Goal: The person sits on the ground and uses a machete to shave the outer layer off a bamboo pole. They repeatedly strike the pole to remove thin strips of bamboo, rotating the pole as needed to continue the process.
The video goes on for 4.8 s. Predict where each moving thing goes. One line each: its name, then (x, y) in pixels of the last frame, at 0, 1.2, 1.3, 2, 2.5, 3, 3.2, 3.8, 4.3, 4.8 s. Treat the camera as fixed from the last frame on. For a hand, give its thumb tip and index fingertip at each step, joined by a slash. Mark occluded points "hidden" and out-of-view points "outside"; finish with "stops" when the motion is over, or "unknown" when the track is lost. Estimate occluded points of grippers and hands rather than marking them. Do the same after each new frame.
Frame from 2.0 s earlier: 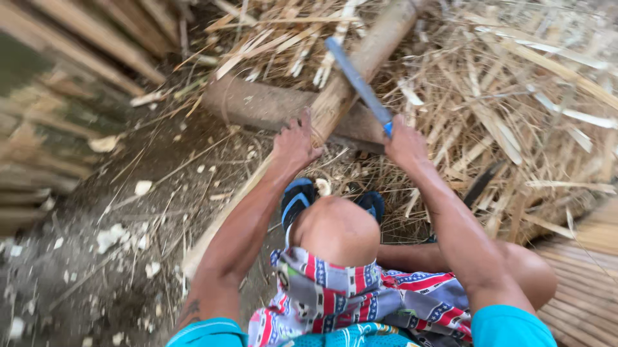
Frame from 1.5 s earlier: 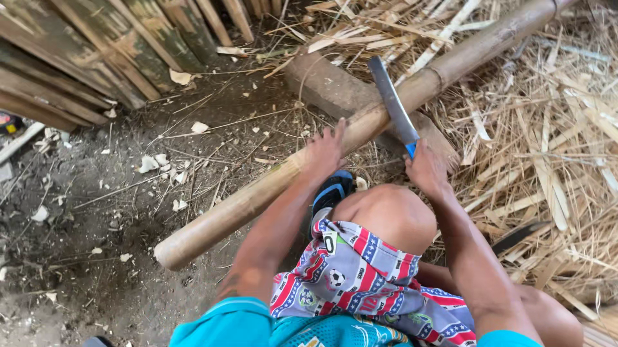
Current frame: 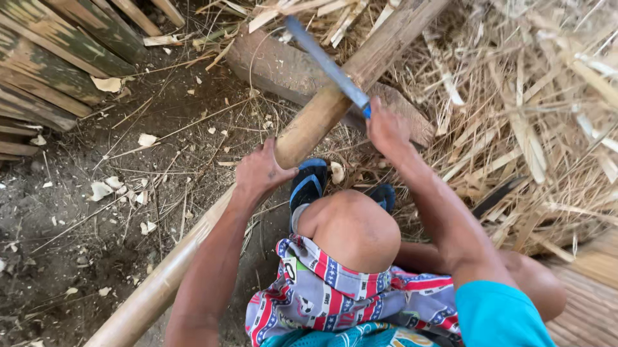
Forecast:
long bamboo pole: (301, 133) (308, 135) (305, 137) (302, 132) (307, 134) (310, 134) (321, 117) (310, 135) (302, 143) (290, 151)
machete with blue handle: (340, 77) (324, 99) (305, 121) (327, 85) (411, 46) (341, 87) (305, 134) (339, 82) (383, 67) (366, 86)
left hand: (296, 172)/(271, 142) (294, 178)/(272, 141) (293, 179)/(272, 141) (290, 179)/(271, 146) (292, 182)/(270, 141) (295, 185)/(273, 143) (294, 183)/(272, 142) (296, 186)/(273, 145) (294, 185)/(275, 144) (287, 188)/(263, 145)
right hand: (371, 119)/(376, 112) (361, 137)/(362, 128) (353, 142)/(353, 135) (368, 125)/(368, 118) (409, 94)/(417, 90) (381, 118)/(379, 116) (358, 142)/(357, 137) (380, 117)/(376, 120) (402, 107)/(409, 97) (378, 128)/(388, 122)

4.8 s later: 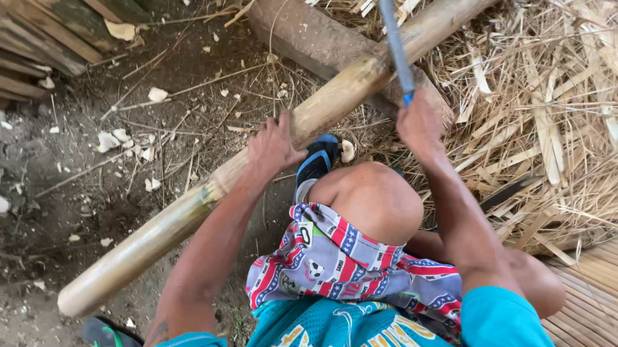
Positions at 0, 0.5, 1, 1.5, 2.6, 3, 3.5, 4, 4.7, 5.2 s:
long bamboo pole: (311, 120) (319, 111) (317, 113) (315, 112) (319, 106) (328, 111) (323, 121) (323, 118) (328, 116) (314, 123)
machete with blue handle: (399, 58) (373, 49) (371, 62) (332, 74) (431, 39) (377, 63) (327, 98) (339, 85) (382, 67) (322, 102)
left hand: (304, 158)/(284, 111) (304, 158)/(280, 112) (304, 157)/(280, 112) (302, 154)/(276, 109) (304, 151)/(278, 112) (314, 155)/(292, 117) (317, 160)/(293, 116) (314, 156)/(293, 116) (304, 157)/(292, 117) (304, 157)/(283, 113)
right hand: (405, 105)/(416, 100) (398, 84)/(394, 98) (399, 107)/(402, 104) (377, 111)/(378, 104) (427, 91)/(440, 80) (405, 117)/(404, 115) (378, 120)/(378, 117) (383, 120)/(382, 117) (409, 119)/(414, 112) (374, 127)/(375, 118)

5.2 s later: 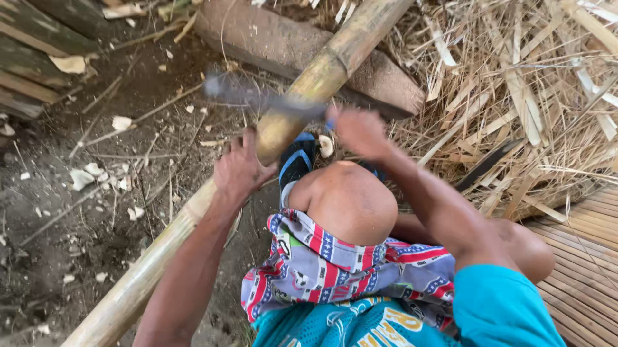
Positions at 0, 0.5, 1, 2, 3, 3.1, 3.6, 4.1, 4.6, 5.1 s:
long bamboo pole: (280, 127) (281, 127) (276, 118) (277, 122) (286, 131) (285, 133) (280, 142) (285, 129) (288, 132) (276, 115)
machete with blue handle: (285, 104) (383, 34) (330, 52) (309, 65) (301, 96) (305, 101) (286, 123) (317, 70) (392, 38) (362, 52)
left hand: (276, 164)/(247, 123) (277, 168)/(247, 128) (275, 163)/(244, 124) (274, 159)/(245, 121) (287, 166)/(259, 128) (286, 165)/(257, 127) (283, 169)/(255, 129) (282, 167)/(258, 134) (295, 173)/(262, 135) (272, 167)/(240, 135)
right hand: (342, 121)/(342, 112) (394, 69)/(396, 63) (375, 84)/(375, 81) (351, 109)/(350, 103) (354, 110)/(356, 109) (358, 111)/(357, 109) (341, 125)/(340, 126) (369, 92)/(371, 96) (406, 76)/(407, 68) (393, 99)/(404, 87)

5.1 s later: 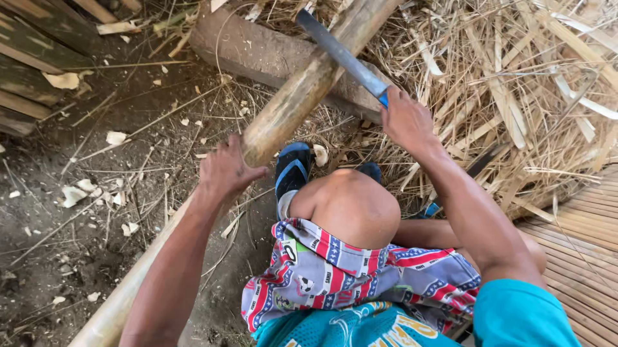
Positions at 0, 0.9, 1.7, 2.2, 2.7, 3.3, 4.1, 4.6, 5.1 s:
long bamboo pole: (272, 125) (268, 134) (283, 127) (277, 142) (280, 138) (268, 123) (300, 102) (315, 92) (291, 119)
machete with blue handle: (353, 66) (345, 53) (272, 144) (309, 92) (358, 47) (350, 41) (347, 54) (349, 54) (338, 57)
left hand: (269, 176)/(237, 145) (273, 174)/(238, 140) (267, 173)/(243, 142) (258, 170)/(248, 144) (270, 176)/(246, 144) (271, 158)/(238, 129) (298, 141)/(274, 95) (324, 122)/(294, 67) (285, 166)/(253, 117)
right hand: (384, 109)/(394, 98) (365, 90)/(372, 81) (326, 146)/(322, 140) (353, 124)/(348, 114) (386, 80)/(387, 77) (365, 80)/(366, 72) (373, 102)/(377, 89) (371, 102)/(378, 94) (369, 103)/(377, 84)

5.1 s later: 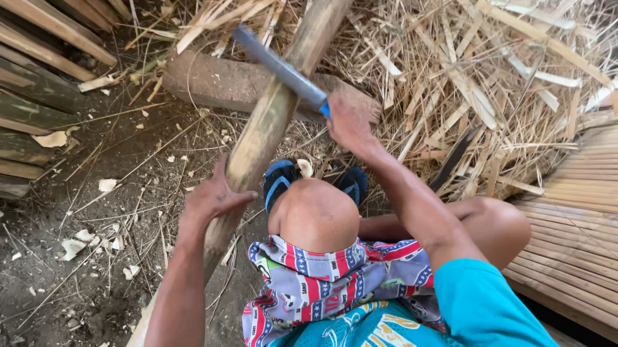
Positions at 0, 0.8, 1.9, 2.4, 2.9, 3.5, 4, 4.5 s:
long bamboo pole: (257, 145) (266, 148) (254, 166) (250, 167) (258, 166) (262, 167) (265, 169) (264, 174)
machete with blue handle: (294, 79) (284, 78) (249, 146) (260, 138) (279, 85) (256, 135) (262, 145) (282, 96)
left hand: (258, 191)/(222, 149) (266, 200)/(231, 161) (258, 200)/(228, 164) (252, 198)/(224, 165) (257, 207)/(235, 170) (262, 208)/(235, 170) (269, 211)/(239, 171) (259, 198)/(249, 175)
right hand: (332, 115)/(336, 97) (322, 100)/(323, 115) (304, 136)/(299, 130) (313, 136)/(314, 135) (326, 121)/(328, 117) (312, 136)/(313, 135) (314, 138)/(313, 137) (328, 126)/(330, 114)

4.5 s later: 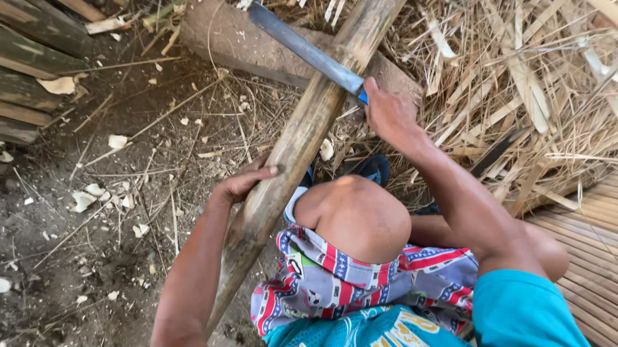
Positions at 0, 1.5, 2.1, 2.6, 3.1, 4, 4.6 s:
long bamboo pole: (293, 149) (286, 142) (293, 142) (294, 138) (290, 134) (289, 150) (295, 141)
machete with blue handle: (323, 64) (367, 38) (330, 52) (366, 37) (316, 66) (296, 131) (367, 43)
left hand: (287, 176)/(275, 148) (281, 183)/(258, 144) (290, 180)/(267, 137) (293, 182)/(264, 134) (288, 179)/(258, 132) (289, 179)/(264, 137) (290, 181)/(267, 142)
right hand: (368, 104)/(373, 91) (394, 73)/(394, 71) (375, 88)/(376, 82) (402, 70)/(400, 66) (370, 109)/(367, 103) (353, 132)/(355, 127) (386, 86)/(390, 76)

